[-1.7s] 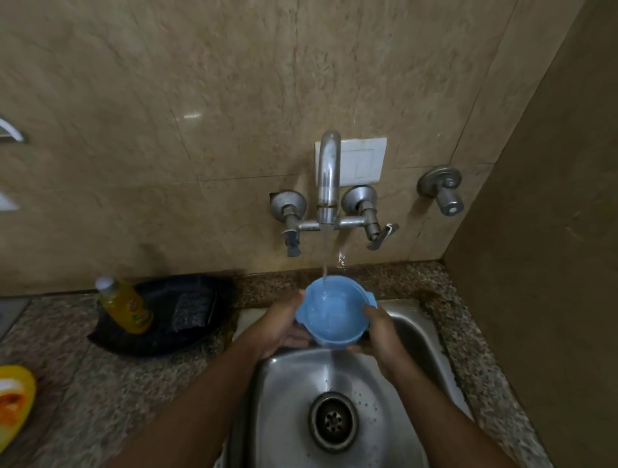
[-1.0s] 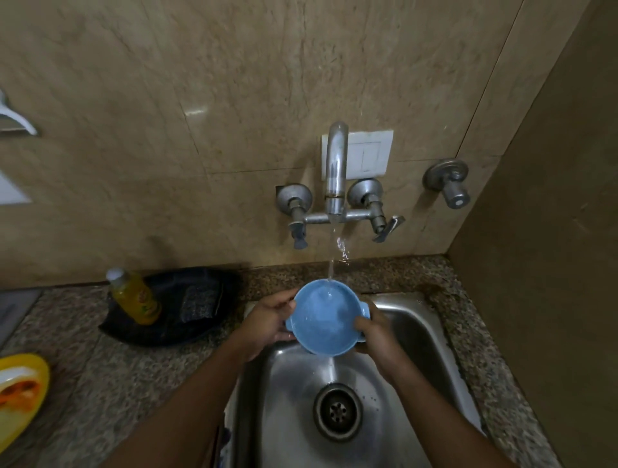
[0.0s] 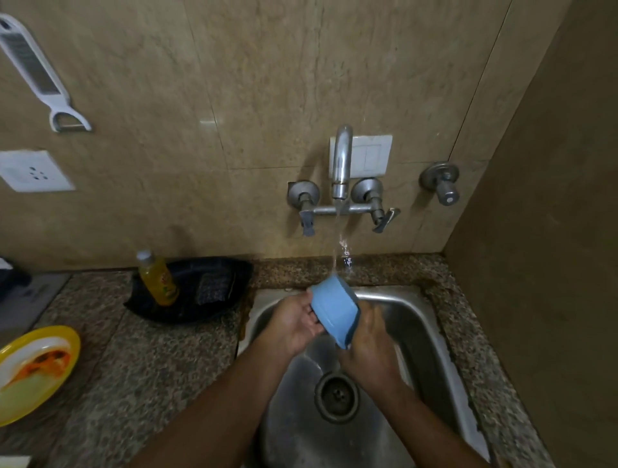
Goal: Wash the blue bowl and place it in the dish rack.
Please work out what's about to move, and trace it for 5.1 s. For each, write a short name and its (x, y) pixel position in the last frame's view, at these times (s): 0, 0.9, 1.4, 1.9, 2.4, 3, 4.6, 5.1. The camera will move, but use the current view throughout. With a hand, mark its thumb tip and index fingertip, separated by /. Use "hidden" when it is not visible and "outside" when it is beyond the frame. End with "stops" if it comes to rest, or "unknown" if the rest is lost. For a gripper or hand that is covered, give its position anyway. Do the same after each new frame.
blue plastic bowl: (335, 309) (336, 259) (326, 256) (329, 286) (319, 296) (321, 293) hidden hidden
left hand: (315, 291)/(326, 291) (311, 251)/(321, 272) (301, 251)/(312, 272) (297, 252)/(303, 262) (303, 259)/(313, 272) (295, 267)/(313, 278) unknown
right hand: (336, 349)/(353, 305) (330, 279)/(323, 260) (327, 280)/(318, 261) (343, 248)/(339, 263) (322, 266)/(316, 251) (342, 256)/(329, 275) unknown

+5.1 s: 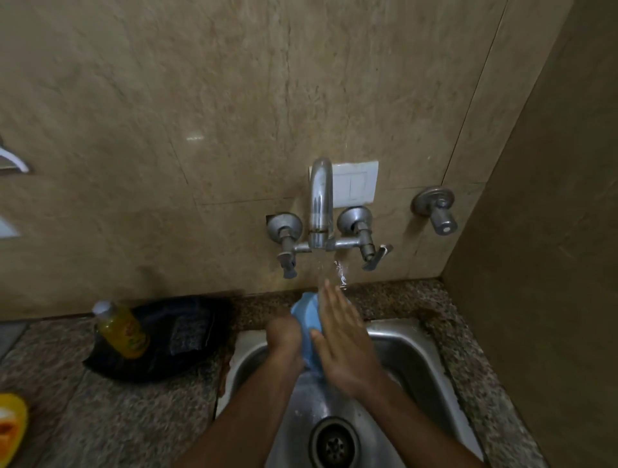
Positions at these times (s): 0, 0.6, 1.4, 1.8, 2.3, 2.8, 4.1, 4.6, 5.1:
blue plastic bowl: hidden (321, 336) (310, 329) (336, 326) (322, 322) (302, 327) (329, 334) (327, 336) (310, 394)
metal tap lever handle: (377, 257) (377, 257) (377, 257) (377, 257) (377, 257) (377, 257) (379, 258) (372, 263) (371, 279)

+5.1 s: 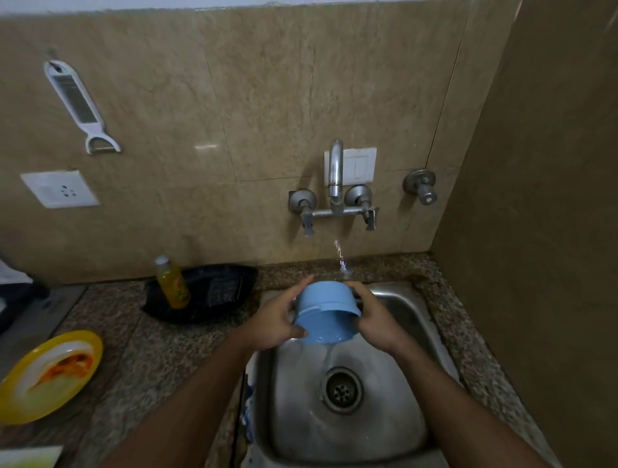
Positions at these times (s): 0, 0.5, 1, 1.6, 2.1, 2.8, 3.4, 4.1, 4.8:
blue plastic bowl: (326, 311) (322, 298) (319, 283) (320, 281) (318, 286) (301, 287) (96, 340) outside outside
left hand: (312, 338)/(315, 278) (300, 337)/(302, 279) (305, 291)/(306, 268) (305, 298)/(307, 267) (305, 293)/(304, 276) (278, 278)/(287, 280) (31, 355)/(26, 321) outside outside
right hand: (348, 317)/(339, 289) (338, 313)/(336, 279) (335, 283)/(336, 250) (337, 287)/(340, 253) (340, 283)/(340, 258) (319, 295)/(325, 260) (76, 361)/(107, 298) outside outside

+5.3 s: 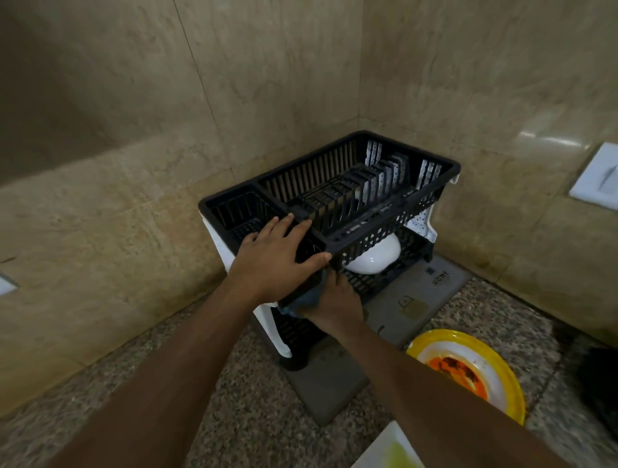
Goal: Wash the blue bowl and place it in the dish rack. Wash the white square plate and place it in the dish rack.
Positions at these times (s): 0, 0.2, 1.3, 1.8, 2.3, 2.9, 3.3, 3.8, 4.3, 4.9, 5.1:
white square plate: (391, 452) (391, 452) outside outside outside outside outside outside outside outside outside
left hand: (326, 252)/(308, 215) (326, 254)/(308, 222) outside outside outside outside outside outside outside outside outside
right hand: (289, 310)/(326, 268) (324, 318)/(343, 287) outside outside unknown

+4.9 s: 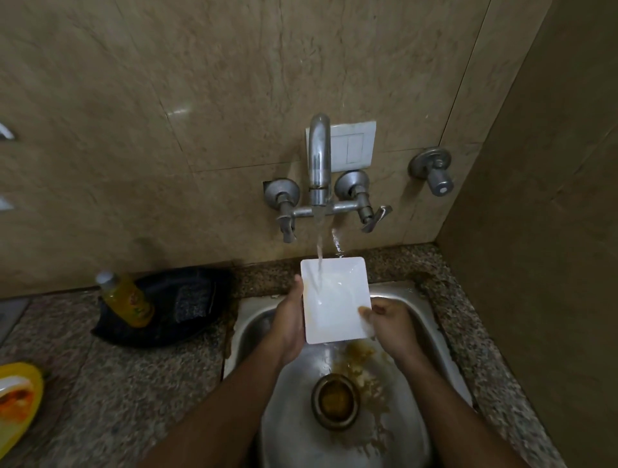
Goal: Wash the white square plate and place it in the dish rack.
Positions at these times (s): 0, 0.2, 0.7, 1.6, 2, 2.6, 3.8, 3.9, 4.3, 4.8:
white square plate: (336, 299) (345, 305) (351, 306) (338, 335) (337, 310) (321, 321) (332, 309) (332, 313) (333, 311) (328, 307)
left hand: (299, 278)/(322, 285) (310, 277)/(330, 288) (319, 273)/(342, 282) (322, 279)/(335, 285) (312, 274)/(326, 285) (296, 282)/(299, 287) (311, 272)/(327, 290) (313, 275)/(329, 290) (311, 270)/(329, 289) (306, 267)/(323, 290)
right hand: (361, 310)/(355, 307) (365, 314)/(357, 306) (373, 311)/(363, 307) (324, 305)/(326, 269) (316, 321)/(316, 280) (359, 305)/(353, 278) (311, 326)/(314, 282) (317, 322)/(316, 281) (314, 325)/(316, 281) (309, 323)/(309, 279)

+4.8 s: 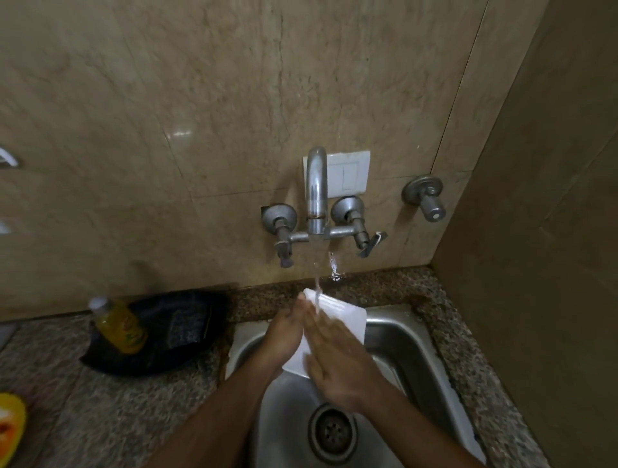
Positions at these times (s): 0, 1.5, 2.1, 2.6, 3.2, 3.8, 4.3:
white square plate: (325, 332) (309, 326) (302, 324) (302, 324) (305, 312) (322, 310) (332, 306)
left hand: (303, 291)/(320, 315) (289, 285)/(300, 305) (281, 287)/(289, 314) (278, 287)/(287, 311) (277, 277)/(291, 294) (295, 276)/(307, 284) (304, 275)/(315, 281)
right hand: (306, 349)/(306, 303) (309, 344)/(316, 302) (303, 357)/(314, 316) (309, 356)/(318, 313) (317, 382)/(311, 324) (323, 387)/(320, 323) (320, 379)/(316, 315)

